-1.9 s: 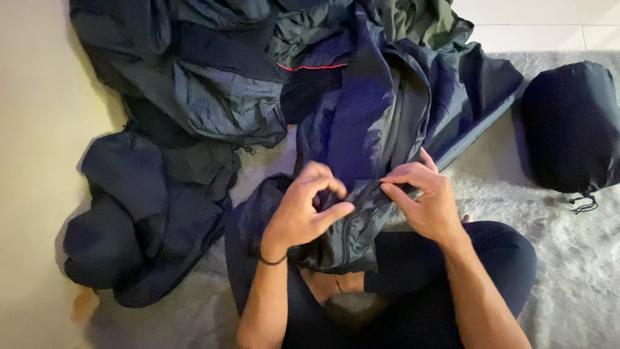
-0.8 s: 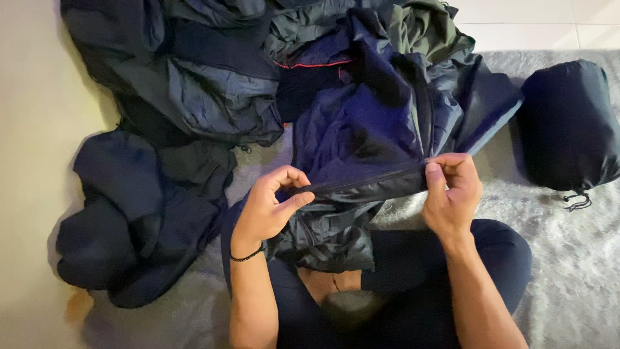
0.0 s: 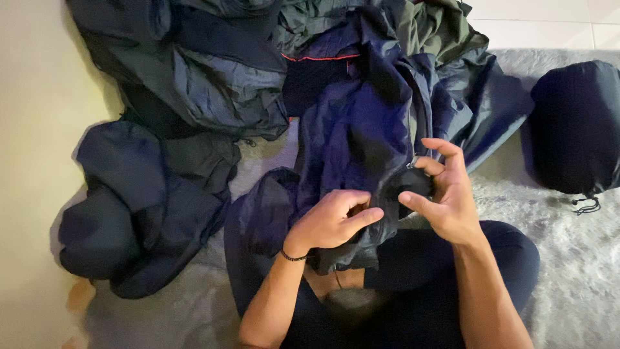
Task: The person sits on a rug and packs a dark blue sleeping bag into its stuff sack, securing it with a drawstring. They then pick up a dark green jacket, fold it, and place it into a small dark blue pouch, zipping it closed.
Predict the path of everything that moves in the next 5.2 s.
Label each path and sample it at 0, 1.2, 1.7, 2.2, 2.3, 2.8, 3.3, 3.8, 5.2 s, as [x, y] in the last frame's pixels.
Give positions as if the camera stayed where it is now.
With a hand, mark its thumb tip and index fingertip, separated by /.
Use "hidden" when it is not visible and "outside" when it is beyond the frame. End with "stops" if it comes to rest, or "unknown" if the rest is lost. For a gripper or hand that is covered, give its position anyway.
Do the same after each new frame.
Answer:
navy jacket with olive green lining: [378, 143] [386, 142] [384, 138] [381, 142] [380, 141] [385, 149] [381, 155] [370, 155] [383, 153]
left hand: [381, 214]/[362, 222] [352, 201]/[329, 214] [353, 231]/[329, 225] [377, 217]/[359, 213] [371, 220]/[351, 220] [325, 212]/[315, 201] [366, 240]/[347, 213] [329, 175]/[329, 191] [362, 222]/[347, 167]
right hand: [400, 201]/[429, 148] [422, 183]/[421, 164] [386, 192]/[385, 178] [401, 173]/[402, 171] [413, 166]/[416, 163] [467, 150]/[472, 151] [500, 149]/[502, 154] [424, 198]/[454, 134] [439, 164]/[434, 145]

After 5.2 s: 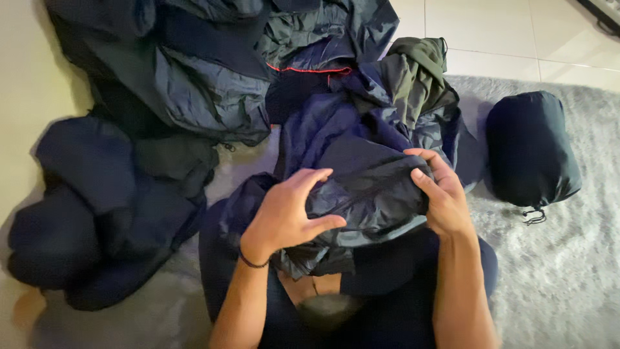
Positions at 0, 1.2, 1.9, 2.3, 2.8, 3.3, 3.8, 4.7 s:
left hand: [346, 227]/[333, 175] [321, 211]/[339, 172] [303, 198]/[321, 162] [308, 200]/[328, 176] [308, 200]/[324, 181] [308, 199]/[324, 176] [319, 207]/[323, 173] [310, 184]/[300, 192]
right hand: [415, 176]/[410, 158] [419, 166]/[426, 162] [401, 177]/[406, 169] [408, 173]/[416, 164] [399, 182]/[408, 174] [419, 169]/[420, 170] [446, 165]/[444, 169] [450, 165]/[443, 171]

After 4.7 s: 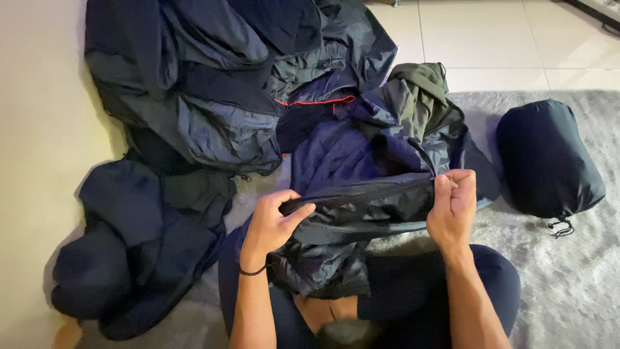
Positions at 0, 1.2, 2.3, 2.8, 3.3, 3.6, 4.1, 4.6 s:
left hand: [314, 205]/[306, 213] [365, 227]/[355, 223] [357, 224]/[350, 220] [319, 210]/[310, 209] [298, 216]/[291, 211] [360, 239]/[368, 195] [354, 215]/[364, 200] [377, 222]/[354, 211]
right hand: [451, 178]/[445, 184] [368, 213]/[371, 212] [389, 194]/[394, 194] [428, 178]/[435, 180] [388, 191]/[392, 186] [365, 215]/[365, 210] [378, 211]/[386, 201] [374, 207]/[366, 208]

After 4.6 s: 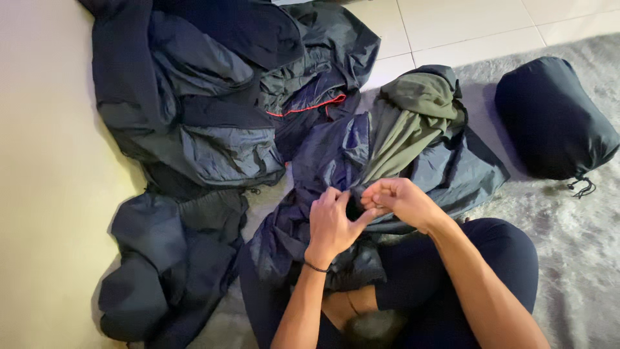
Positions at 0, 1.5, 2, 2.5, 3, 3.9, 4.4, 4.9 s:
left hand: [374, 215]/[352, 208] [363, 207]/[360, 197] [350, 207]/[341, 195] [363, 212]/[359, 203] [368, 210]/[363, 193] [361, 216]/[355, 213] [338, 201]/[335, 207] [337, 203]/[330, 202]
right hand: [372, 201]/[364, 203] [368, 220]/[367, 191] [395, 178]/[384, 158] [384, 178]/[369, 179] [383, 198]/[372, 189] [416, 164]/[420, 173] [384, 191]/[395, 166] [393, 198]/[400, 171]

